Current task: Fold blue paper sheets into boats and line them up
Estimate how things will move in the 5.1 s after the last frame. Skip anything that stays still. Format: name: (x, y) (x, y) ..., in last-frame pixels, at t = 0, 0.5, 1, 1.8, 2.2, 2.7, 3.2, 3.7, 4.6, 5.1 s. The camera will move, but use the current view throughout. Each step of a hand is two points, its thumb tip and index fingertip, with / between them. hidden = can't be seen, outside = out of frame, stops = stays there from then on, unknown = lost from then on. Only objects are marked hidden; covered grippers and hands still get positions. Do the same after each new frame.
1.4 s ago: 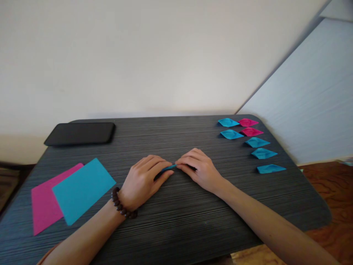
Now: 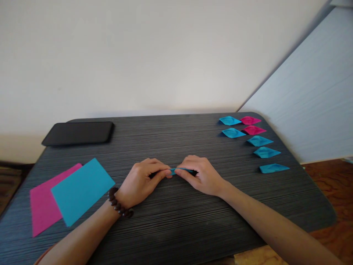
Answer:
left hand: (169, 172)/(172, 175) (169, 174)/(172, 178) (167, 171)/(173, 177) (165, 170)/(168, 175) (168, 172)/(171, 168) (167, 171)/(173, 165) (168, 171)/(171, 160) (168, 171)/(173, 164) (167, 171)/(174, 165) (162, 167)/(169, 167)
right hand: (177, 174)/(175, 177) (178, 172)/(180, 180) (180, 170)/(181, 183) (183, 168)/(182, 179) (181, 169)/(177, 173) (182, 166)/(177, 172) (180, 173)/(177, 161) (180, 172)/(174, 165) (180, 172)/(173, 168) (181, 168)/(183, 178)

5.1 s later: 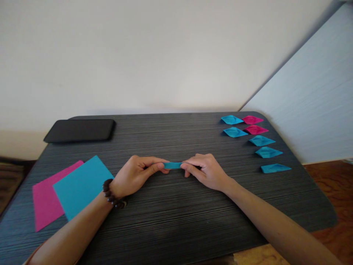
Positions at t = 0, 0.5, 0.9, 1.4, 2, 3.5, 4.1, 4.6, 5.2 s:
left hand: (163, 165)/(170, 165) (165, 164)/(168, 164) (165, 166)/(168, 163) (165, 164)/(168, 163) (168, 168)/(173, 163) (171, 165)/(174, 162) stops
right hand: (183, 167)/(184, 176) (184, 167)/(185, 175) (183, 166)/(178, 162) (183, 168)/(179, 169) (184, 168)/(180, 163) (182, 165)/(178, 162) stops

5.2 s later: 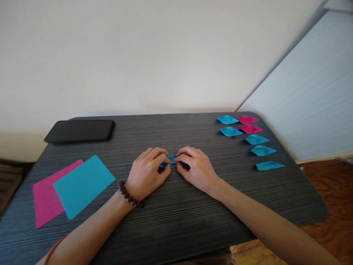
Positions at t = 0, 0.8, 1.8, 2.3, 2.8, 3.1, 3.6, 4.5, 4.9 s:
left hand: (168, 163)/(169, 164) (168, 163)/(169, 161) (168, 163)/(169, 161) (168, 163)/(169, 161) (168, 165)/(171, 160) (166, 165)/(170, 159) (167, 165)/(171, 160) (168, 166)/(171, 160) (166, 163)/(170, 152)
right hand: (177, 163)/(174, 162) (179, 161)/(176, 159) (179, 163)/(174, 161) (179, 162)/(175, 161) (180, 161)/(175, 159) (181, 159)/(177, 158) (179, 162)/(175, 162) (179, 162)/(175, 160) (182, 159)/(178, 153)

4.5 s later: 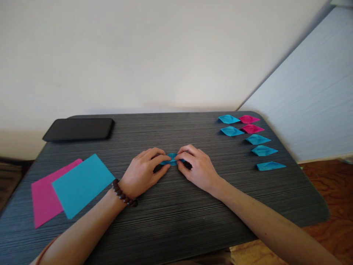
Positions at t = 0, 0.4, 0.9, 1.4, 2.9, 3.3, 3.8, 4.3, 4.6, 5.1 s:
blue paper boat: (172, 159) (172, 157) (173, 157) (173, 156) (233, 144) stops
blue paper sheet: (83, 185) (83, 185) (83, 185) (83, 185) (83, 185) (83, 185) (83, 185) (77, 185) (95, 172) (90, 171)
stack of blue paper: (83, 185) (83, 185) (83, 185) (83, 185) (83, 185) (83, 185) (83, 185) (83, 185) (96, 174) (91, 175)
left hand: (168, 165)/(172, 160) (166, 163)/(170, 152) (160, 160)/(164, 158) (160, 158)/(164, 156) (184, 164)/(185, 148) (180, 163)/(177, 145) (177, 165)/(176, 148) (125, 179)/(119, 163) (122, 179)/(122, 165) (111, 175)/(114, 163)
right hand: (180, 161)/(175, 160) (182, 159)/(179, 153) (182, 161)/(181, 156) (184, 159)/(180, 154) (236, 143)/(233, 139) (197, 152)/(192, 145) (193, 151)/(189, 141) (175, 158)/(171, 148) (169, 162)/(164, 151) (170, 162)/(163, 152)

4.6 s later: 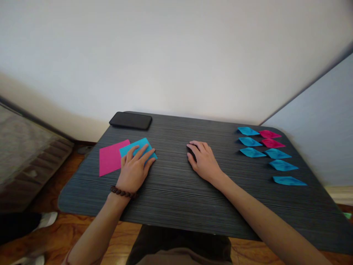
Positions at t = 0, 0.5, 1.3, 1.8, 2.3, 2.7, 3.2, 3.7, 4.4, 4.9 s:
blue paper sheet: (137, 149) (135, 148) (190, 143) (193, 151) (196, 149) (196, 145) (195, 143) (192, 147) (191, 142) (194, 144)
left hand: (154, 159)/(155, 150) (149, 153)/(151, 146) (193, 148)/(196, 145) (191, 165)/(197, 145) (183, 152)/(193, 145) (183, 153)/(190, 152) (183, 151)/(189, 144) (185, 150)/(188, 142) (188, 151)/(190, 150) (189, 150)/(191, 148)
right hand: (190, 154)/(187, 146) (191, 154)/(186, 146) (204, 152)/(202, 142) (207, 150)/(203, 148) (209, 150)/(208, 149) (208, 153)/(204, 150) (208, 153)/(203, 150) (206, 153)/(203, 150) (205, 152)/(202, 152) (205, 151)/(206, 155)

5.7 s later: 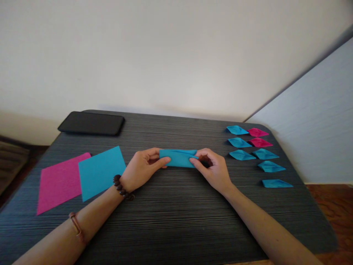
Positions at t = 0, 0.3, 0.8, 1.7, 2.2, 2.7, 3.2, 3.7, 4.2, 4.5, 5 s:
blue paper sheet: (178, 158) (178, 159) (178, 160) (179, 160) (179, 160) (179, 160) (178, 160) (179, 160) (179, 163) (182, 183) (184, 193)
left hand: (171, 159)/(171, 160) (171, 157)/(170, 162) (169, 157)/(166, 167) (170, 157)/(172, 153) (168, 156)/(170, 156) (168, 157)/(170, 163) (169, 156)/(169, 163) (169, 157)/(170, 163) (169, 159)/(170, 167) (176, 173)/(176, 182) (179, 180)/(163, 190)
right hand: (192, 161)/(195, 160) (192, 161)/(195, 160) (193, 160)/(195, 160) (194, 159)/(196, 158) (195, 157)/(197, 149) (196, 156)/(194, 151) (195, 157)/(194, 151) (196, 157)/(194, 150) (195, 159)/(192, 152) (188, 169)/(186, 168) (183, 181)/(182, 177)

